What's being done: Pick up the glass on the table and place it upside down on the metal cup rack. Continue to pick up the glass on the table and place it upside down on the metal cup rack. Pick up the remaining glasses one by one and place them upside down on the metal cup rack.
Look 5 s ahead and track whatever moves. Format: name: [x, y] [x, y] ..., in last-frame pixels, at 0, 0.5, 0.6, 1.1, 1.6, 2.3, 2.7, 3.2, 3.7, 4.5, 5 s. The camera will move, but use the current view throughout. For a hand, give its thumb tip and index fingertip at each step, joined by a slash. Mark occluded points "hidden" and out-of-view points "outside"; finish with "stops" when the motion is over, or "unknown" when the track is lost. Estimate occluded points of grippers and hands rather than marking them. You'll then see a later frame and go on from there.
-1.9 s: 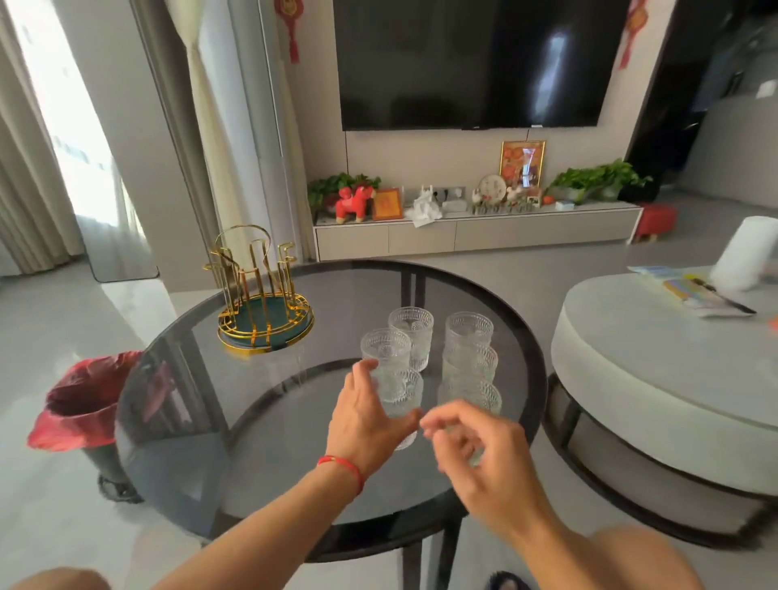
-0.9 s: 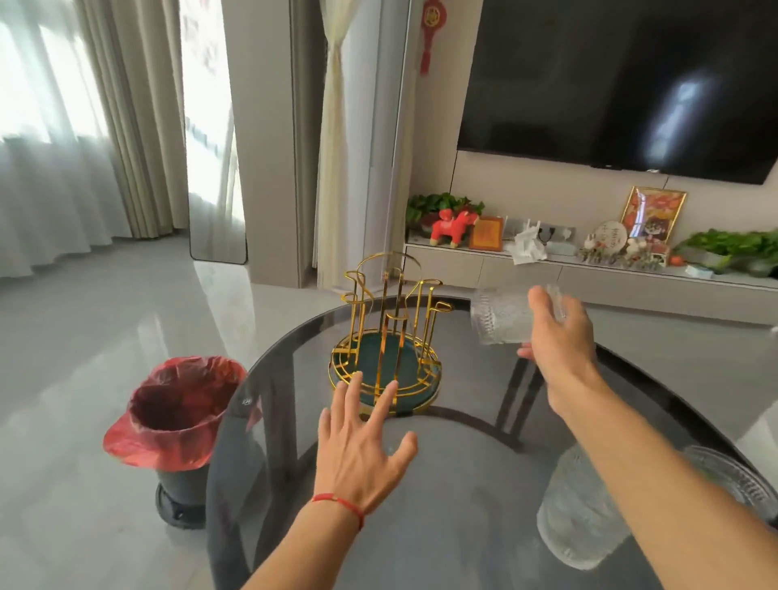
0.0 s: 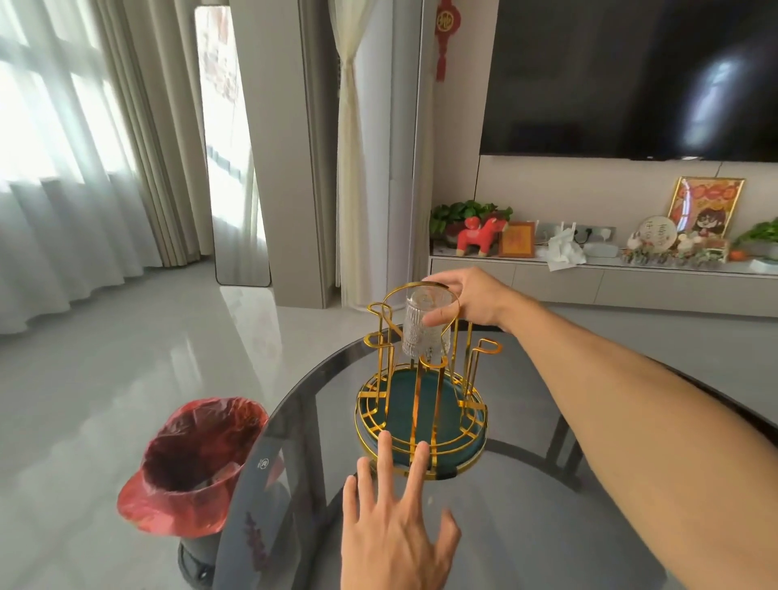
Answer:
clear ribbed glass: outside outside outside outside outside [565, 465] [517, 264] [386, 254] [376, 308] [379, 336] [379, 336]
left hand: [456, 539]/[422, 480] [457, 517]/[427, 441] [456, 514]/[424, 440] outside/[626, 553] outside/[678, 543] [473, 492]/[454, 466] [470, 518]/[438, 443] [474, 517]/[437, 437] [472, 517]/[439, 437] [466, 516]/[431, 444] outside
right hand: [422, 325]/[425, 287] [456, 304]/[457, 265] [496, 310]/[490, 279] outside outside [600, 457]/[607, 437] [539, 246]/[576, 223] [378, 240]/[409, 200] [357, 293]/[378, 260] [412, 326]/[416, 295] outside

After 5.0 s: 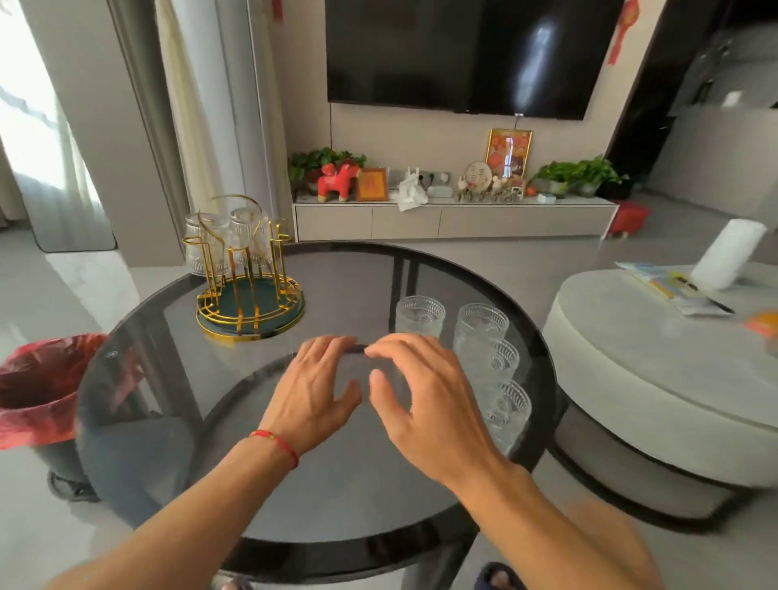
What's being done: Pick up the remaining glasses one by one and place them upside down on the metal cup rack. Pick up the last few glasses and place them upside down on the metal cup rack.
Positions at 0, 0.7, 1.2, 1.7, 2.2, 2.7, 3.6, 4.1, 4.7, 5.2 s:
clear ribbed glass: [502, 414] [474, 424] [340, 346] [354, 276] [320, 220] [290, 215] [280, 243] stops
clear ribbed glass: [489, 366] [489, 366] [489, 366] [489, 366] [489, 366] [489, 366] [489, 366] [489, 366] [481, 375] [390, 366]
left hand: [360, 384]/[360, 346] [505, 444]/[464, 371] [351, 338]/[315, 324] [294, 342]/[270, 314] [292, 339]/[263, 308] [292, 342]/[264, 311] [294, 344]/[265, 313] [359, 372]/[343, 322] [441, 422]/[434, 358] [411, 374]/[377, 332]
right hand: [381, 370]/[374, 356] [515, 405]/[496, 409] [362, 337]/[347, 345] [368, 266]/[367, 276] [326, 200]/[347, 198] [282, 197]/[299, 179] [281, 231]/[297, 207] [387, 351]/[372, 331] [457, 385]/[493, 362] [368, 402]/[399, 349]

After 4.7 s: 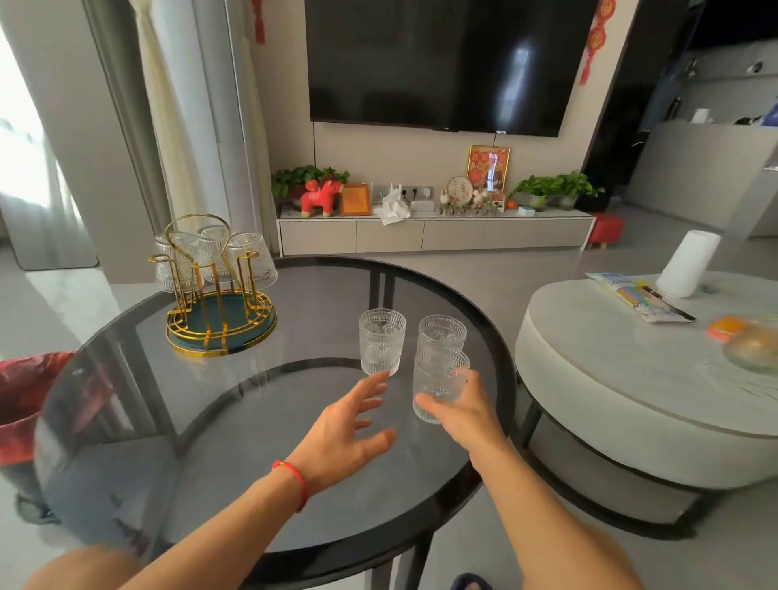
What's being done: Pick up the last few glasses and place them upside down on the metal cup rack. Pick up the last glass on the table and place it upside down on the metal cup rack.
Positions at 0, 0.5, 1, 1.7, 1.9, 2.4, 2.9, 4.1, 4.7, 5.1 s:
clear ribbed glass: [439, 384] [346, 377] [281, 315] [170, 248] [169, 269] [171, 283] stops
clear ribbed glass: [382, 341] [382, 341] [382, 341] [382, 341] [382, 341] [382, 341] [382, 341] [348, 357] [295, 290] [266, 254]
left hand: [396, 430]/[390, 368] [364, 384]/[335, 345] [226, 321]/[224, 313] [237, 364]/[210, 327] [238, 366]/[212, 328] [240, 367]/[213, 329] [280, 372]/[260, 331] [344, 344]/[320, 339] [255, 362]/[228, 328] [258, 360]/[229, 327]
right hand: [415, 395]/[452, 371] [322, 412]/[355, 360] [286, 310]/[304, 296] [152, 228]/[185, 202] [149, 253]/[176, 229] [173, 281]/[176, 249] [318, 338]/[317, 333] [374, 345]/[363, 361] [311, 277]/[316, 276] [258, 232]/[289, 216]

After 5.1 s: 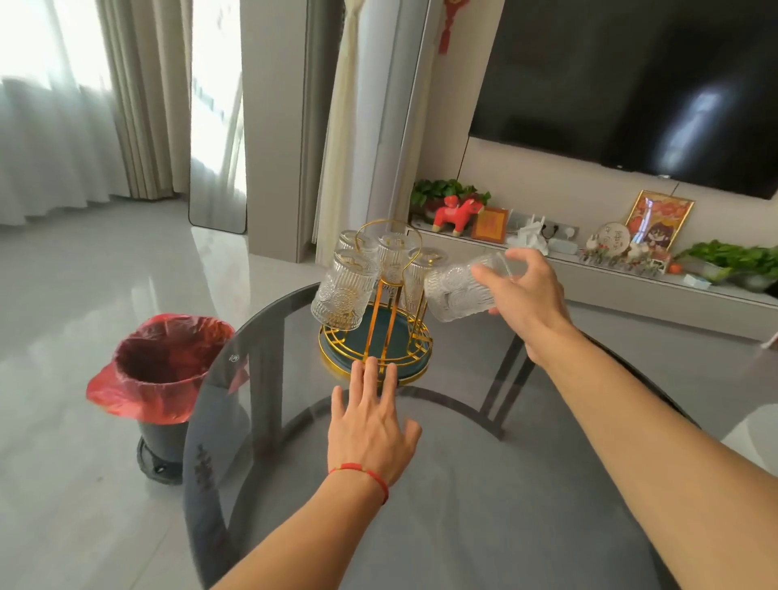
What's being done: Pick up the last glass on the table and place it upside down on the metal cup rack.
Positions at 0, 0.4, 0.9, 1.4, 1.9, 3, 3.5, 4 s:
clear ribbed glass: [466, 287] [426, 292] [427, 306] [438, 314] stops
clear ribbed glass: [696, 488] [696, 488] [696, 488] [696, 488] [696, 488] [448, 293] [401, 279] [383, 311]
left hand: [415, 410]/[390, 357] [416, 409]/[391, 356] [414, 410]/[390, 357] [445, 443]/[448, 391] [625, 516]/[604, 461] [428, 415]/[405, 362] [436, 425]/[412, 365] [424, 415]/[406, 385]
right hand: [473, 262]/[503, 247] [417, 269]/[435, 243] [414, 286]/[422, 259] [562, 490]/[552, 437] [666, 519]/[754, 486] [443, 278]/[480, 253] [386, 254]/[420, 224] [362, 282]/[384, 274]

